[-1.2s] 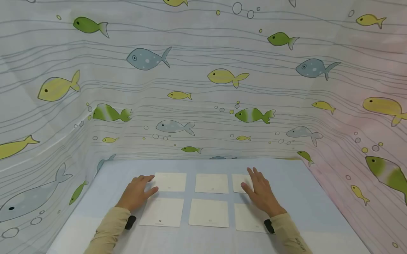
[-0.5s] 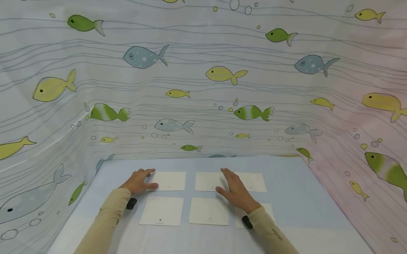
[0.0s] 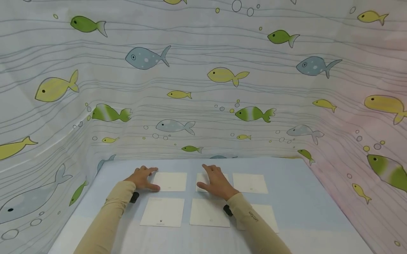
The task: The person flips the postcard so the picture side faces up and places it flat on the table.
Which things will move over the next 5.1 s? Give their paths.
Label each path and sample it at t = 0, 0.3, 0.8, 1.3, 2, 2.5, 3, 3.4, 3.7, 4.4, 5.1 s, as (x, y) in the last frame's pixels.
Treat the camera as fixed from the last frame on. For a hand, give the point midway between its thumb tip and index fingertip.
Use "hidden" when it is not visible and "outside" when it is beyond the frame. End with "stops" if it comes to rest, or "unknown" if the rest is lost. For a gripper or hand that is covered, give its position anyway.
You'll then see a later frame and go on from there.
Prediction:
left hand: (154, 180) (154, 181) (155, 181) (156, 180) (151, 175) (150, 174) (151, 172) (150, 172) (150, 172) (152, 179) (153, 194)
right hand: (196, 175) (190, 174) (181, 180) (180, 181) (179, 179) (179, 174) (180, 173) (179, 171) (179, 172) (179, 180) (179, 195)

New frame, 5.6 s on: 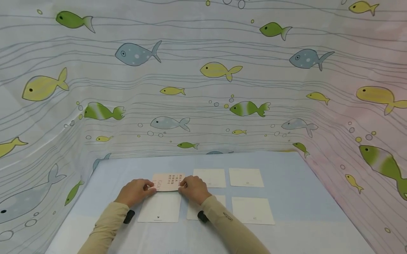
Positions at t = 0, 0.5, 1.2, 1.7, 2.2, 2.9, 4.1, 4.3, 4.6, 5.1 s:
left hand: (150, 191) (151, 187) (149, 187) (143, 200) (146, 203) (145, 204) (145, 203) (143, 201) stops
right hand: (176, 190) (177, 187) (177, 188) (176, 199) (174, 204) (173, 206) (173, 208) (173, 208) (173, 206) (174, 196)

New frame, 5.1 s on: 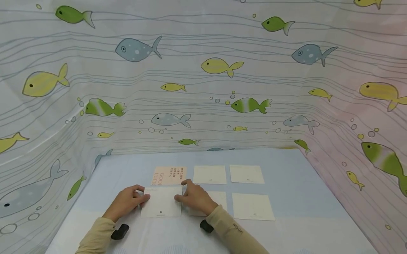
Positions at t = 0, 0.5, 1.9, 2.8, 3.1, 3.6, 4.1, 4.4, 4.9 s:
blue floral postcard: (162, 202) (162, 200) (161, 192) (159, 198) (159, 200) (162, 199) stops
left hand: (143, 195) (142, 193) (140, 188) (139, 200) (140, 203) (141, 208) stops
right hand: (174, 192) (173, 190) (173, 190) (171, 201) (171, 205) (172, 208) stops

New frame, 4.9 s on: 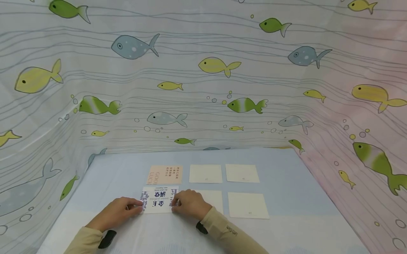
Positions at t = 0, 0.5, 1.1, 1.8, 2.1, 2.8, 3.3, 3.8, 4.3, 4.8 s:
left hand: (138, 209) (139, 208) (156, 189) (178, 175) (185, 172) (189, 174) (188, 171) (185, 165) stops
right hand: (168, 211) (175, 195) (194, 180) (212, 176) (215, 175) (215, 174) (215, 173) (215, 172) (217, 166) (217, 167)

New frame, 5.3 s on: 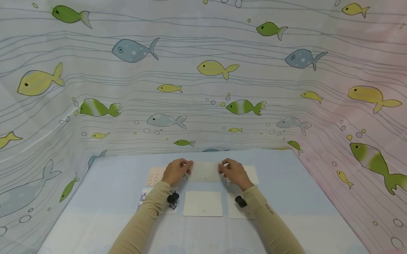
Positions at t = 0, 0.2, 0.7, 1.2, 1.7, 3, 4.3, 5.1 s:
left hand: (187, 165) (187, 165) (187, 165) (188, 165) (188, 168) (187, 174) (187, 182) (186, 183)
right hand: (216, 166) (215, 165) (215, 166) (215, 166) (215, 169) (214, 177) (214, 184) (215, 182)

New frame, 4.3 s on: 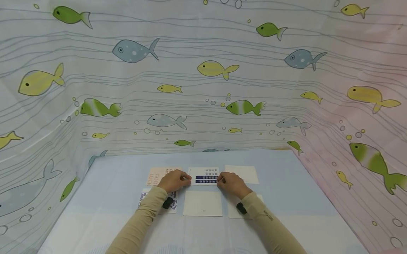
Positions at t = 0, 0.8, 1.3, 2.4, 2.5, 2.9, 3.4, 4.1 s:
left hand: (187, 182) (186, 182) (186, 199) (186, 197) (186, 197) (185, 191) stops
right hand: (214, 184) (215, 182) (216, 197) (215, 191) stops

